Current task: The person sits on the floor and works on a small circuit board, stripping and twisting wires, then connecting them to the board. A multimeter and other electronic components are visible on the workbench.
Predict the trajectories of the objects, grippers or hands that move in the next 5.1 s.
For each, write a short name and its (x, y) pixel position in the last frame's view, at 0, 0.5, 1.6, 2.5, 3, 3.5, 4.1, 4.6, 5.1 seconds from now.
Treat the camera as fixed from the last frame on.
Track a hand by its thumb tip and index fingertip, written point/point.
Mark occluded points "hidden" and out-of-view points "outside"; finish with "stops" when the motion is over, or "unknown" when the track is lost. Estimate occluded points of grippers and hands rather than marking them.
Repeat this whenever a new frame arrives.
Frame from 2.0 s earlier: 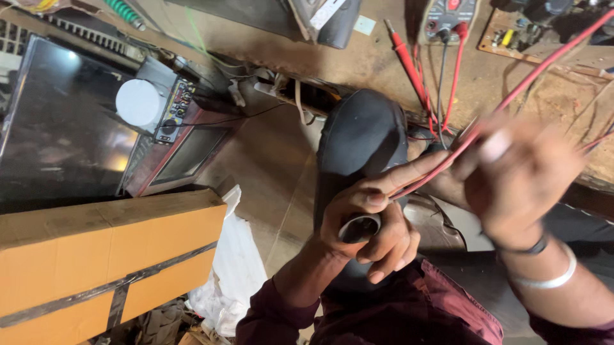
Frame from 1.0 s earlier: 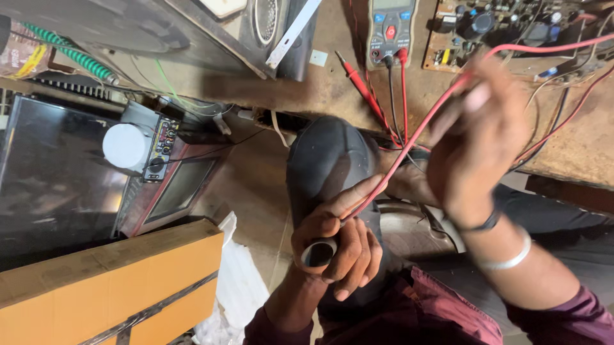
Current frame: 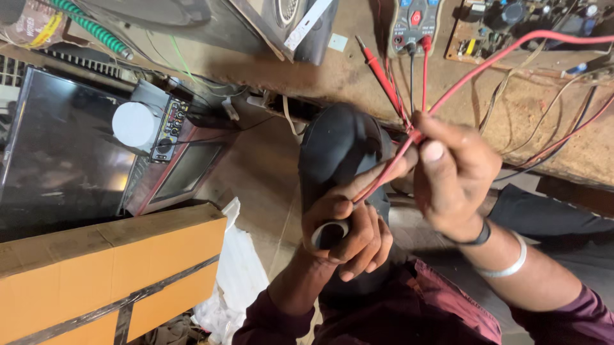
red cable with grey rubber suction cap: (408, 146) (414, 145) (453, 146) (460, 113) (474, 126) (464, 134) (459, 135) (465, 122) (463, 123)
small red-handled tool: (415, 137) hidden hidden (515, 68) hidden hidden hidden hidden hidden
left hand: (346, 200)/(405, 160) (351, 193)/(408, 148) (409, 208)/(433, 175) (430, 149)/(435, 126) (426, 158)/(461, 133) (414, 160)/(438, 144) (414, 159)/(447, 136) stops
right hand: (447, 126)/(436, 95) (396, 181)/(387, 181) (510, 81)/(525, 79) (527, 66)/(537, 69) (526, 97)/(526, 78) (471, 140)/(468, 129) (461, 144)/(458, 138) (482, 127)/(483, 125) (508, 108)/(503, 99)

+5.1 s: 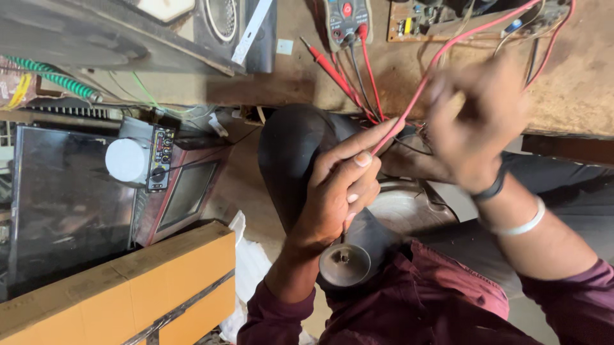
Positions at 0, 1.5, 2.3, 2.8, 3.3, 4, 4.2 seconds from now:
red cable with grey rubber suction cap: (408, 110) (403, 107) (415, 101) (413, 107) (416, 102) (404, 108) (397, 117)
left hand: (368, 153)/(398, 122) (369, 155)/(382, 121) (365, 158)/(383, 126) (367, 158)/(383, 129) (364, 159)/(380, 130) (362, 158)/(388, 122) (352, 164)/(385, 124)
right hand: (448, 87)/(440, 80) (451, 62)/(444, 57) outside/(575, 5) outside/(562, 6) outside/(569, 13) (474, 60)/(460, 35) (514, 40)/(515, 17)

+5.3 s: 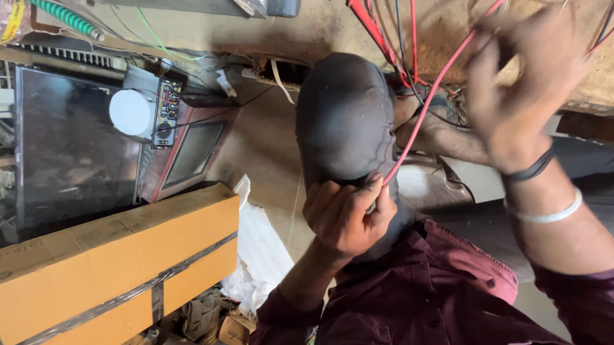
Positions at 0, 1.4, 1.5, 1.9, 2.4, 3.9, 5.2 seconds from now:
red cable with grey rubber suction cap: (417, 125) (410, 118) (411, 117) (377, 128) (389, 139) (396, 122) (402, 125)
left hand: (382, 180)/(376, 179) (360, 189)/(374, 192) (358, 188)/(375, 190) (378, 216)/(347, 166) (339, 204)/(354, 171) (366, 203)/(333, 152) (355, 208)/(335, 162)
right hand: (472, 69)/(468, 64) (400, 157)/(406, 123) (396, 147)/(396, 127) (391, 113)/(393, 106) (412, 121)/(404, 115) (398, 140)/(392, 139) (415, 141)/(403, 131)

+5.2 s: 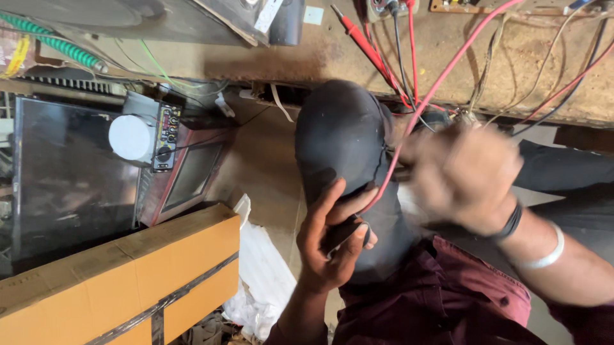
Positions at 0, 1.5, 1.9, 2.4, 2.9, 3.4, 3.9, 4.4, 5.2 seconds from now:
red cable with grey rubber suction cap: (403, 144) (419, 155) (403, 153) (432, 163) (425, 173) (421, 175) (411, 169) (415, 166) (416, 167)
left hand: (359, 226)/(338, 181) (354, 226)/(341, 185) (348, 224)/(339, 184) (356, 243)/(368, 233) (332, 225)/(340, 215) (335, 226)/(342, 217) (342, 226)/(349, 220) (351, 227)/(356, 220) (345, 227)/(350, 222)
right hand: (416, 159)/(405, 150) (416, 171)/(400, 157) (446, 146)/(437, 137) (524, 114)/(525, 92) (425, 186)/(409, 178) (477, 151)/(459, 131) (431, 164)/(410, 149) (397, 197)/(393, 191) (443, 155)/(428, 145)

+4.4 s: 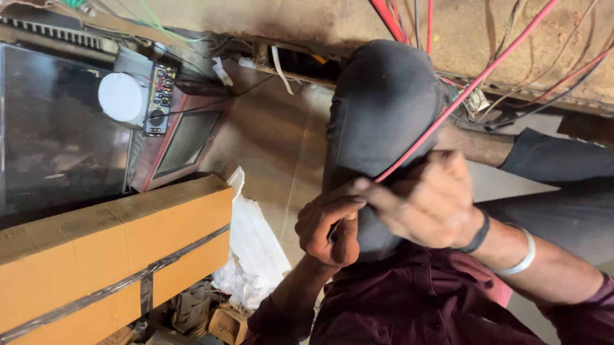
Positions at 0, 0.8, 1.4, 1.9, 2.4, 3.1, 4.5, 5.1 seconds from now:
red cable with grey rubber suction cap: (422, 139) (423, 140) (431, 154) (422, 145) (424, 114) (415, 118) (425, 120) (420, 133)
small red-handled tool: hidden hidden hidden hidden hidden hidden (473, 166) (439, 193)
left hand: (350, 202)/(356, 194) (345, 201)/(350, 197) (331, 185)/(342, 188) (341, 200)/(353, 198) (379, 179)/(389, 150) (391, 184)/(349, 115) (381, 194)/(355, 116) (372, 188)/(347, 110)
right hand: (401, 172)/(397, 165) (452, 128)/(438, 116) (465, 142)/(446, 134) (523, 135)/(534, 119) (434, 132)/(424, 122) (417, 134)/(413, 129) (446, 129)/(440, 123) (418, 147)/(413, 138)

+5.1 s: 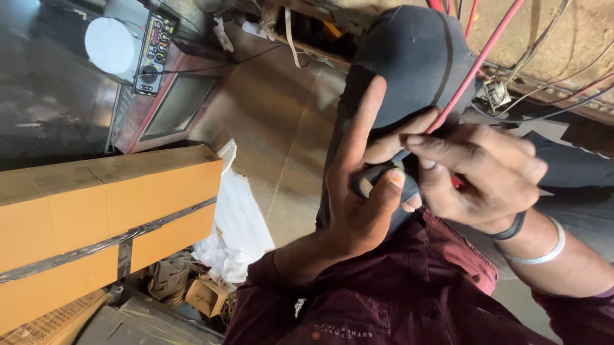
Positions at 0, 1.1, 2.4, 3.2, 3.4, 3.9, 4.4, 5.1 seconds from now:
red cable with grey rubber suction cap: (446, 113) (427, 110) (420, 103) (433, 103) (434, 99) (436, 102) (427, 99) (447, 101)
small red-handled tool: (457, 181) (454, 169) (424, 176) hidden hidden hidden hidden (535, 18)
left hand: (392, 167)/(367, 82) (369, 156)/(370, 69) (360, 148)/(366, 64) (363, 160)/(404, 98) (365, 156)/(409, 105) (365, 160)/(411, 109) (366, 162)/(404, 103) (388, 173)/(402, 118)
right hand: (439, 130)/(434, 120) (416, 138)/(414, 136) (404, 148)/(414, 149) (410, 146)/(413, 151) (399, 149)/(392, 148) (426, 128)/(417, 131) (453, 94)/(439, 98) (544, 40)/(539, 41)

